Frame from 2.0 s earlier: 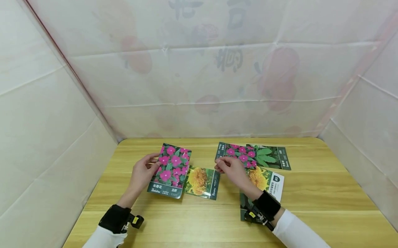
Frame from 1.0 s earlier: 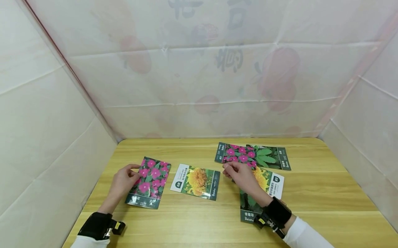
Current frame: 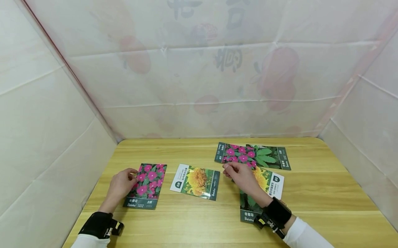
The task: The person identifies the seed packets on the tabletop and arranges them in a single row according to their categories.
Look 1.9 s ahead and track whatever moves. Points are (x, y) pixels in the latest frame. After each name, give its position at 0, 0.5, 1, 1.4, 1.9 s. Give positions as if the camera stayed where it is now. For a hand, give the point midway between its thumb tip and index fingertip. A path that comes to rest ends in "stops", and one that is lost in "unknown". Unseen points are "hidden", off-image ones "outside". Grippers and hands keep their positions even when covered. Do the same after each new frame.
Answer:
left hand: (132, 178) (136, 173) (153, 164) (159, 164) (160, 165)
right hand: (222, 169) (220, 168) (206, 173) (204, 178) (207, 179)

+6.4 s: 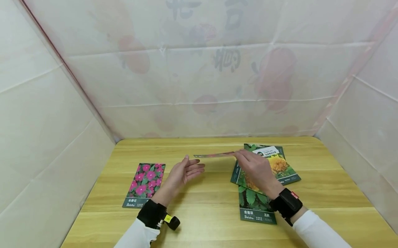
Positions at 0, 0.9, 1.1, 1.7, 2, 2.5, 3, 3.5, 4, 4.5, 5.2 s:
pink flower seed packet: (216, 155) (212, 157) (211, 155) (212, 157) (212, 158) (202, 165) (197, 170) (184, 177) (182, 185) (182, 184) (176, 185)
left hand: (191, 160) (193, 170) (194, 169) (199, 174) (191, 166) (169, 156) (179, 166) (168, 172) (172, 176) (190, 190) (184, 189)
right hand: (234, 158) (233, 153) (232, 153) (225, 157) (224, 158) (214, 163) (209, 169) (219, 167) (224, 165) stops

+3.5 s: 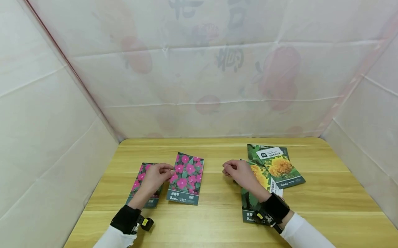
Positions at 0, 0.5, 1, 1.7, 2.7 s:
pink flower seed packet: (186, 178) (184, 186) (184, 185) (178, 185) (177, 185)
left hand: (170, 173) (174, 177) (192, 191) (186, 190) (190, 173)
right hand: (221, 168) (226, 166) (228, 168) (228, 168) (251, 163)

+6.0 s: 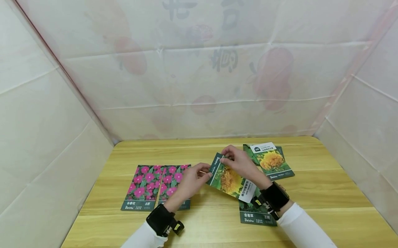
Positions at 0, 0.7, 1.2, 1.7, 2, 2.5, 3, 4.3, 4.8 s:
yellow sunflower seed packet: (232, 178) (228, 175) (217, 161) (211, 151) (210, 149) (213, 148) (215, 150) (209, 182) (210, 184)
left hand: (209, 172) (205, 174) (195, 169) (193, 164) (194, 163) (201, 164) (202, 165) (178, 166) (196, 177)
right hand: (219, 159) (223, 153) (240, 145) (235, 152) (229, 157) (227, 155) (230, 154) (220, 176) (228, 171)

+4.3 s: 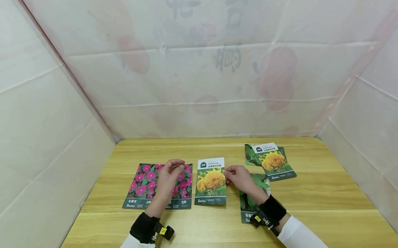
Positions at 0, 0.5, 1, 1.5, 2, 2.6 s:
left hand: (180, 165) (197, 176) (212, 190) (210, 193) (208, 195) (204, 184)
right hand: (222, 175) (230, 170) (238, 169) (238, 168) (239, 169) (241, 184)

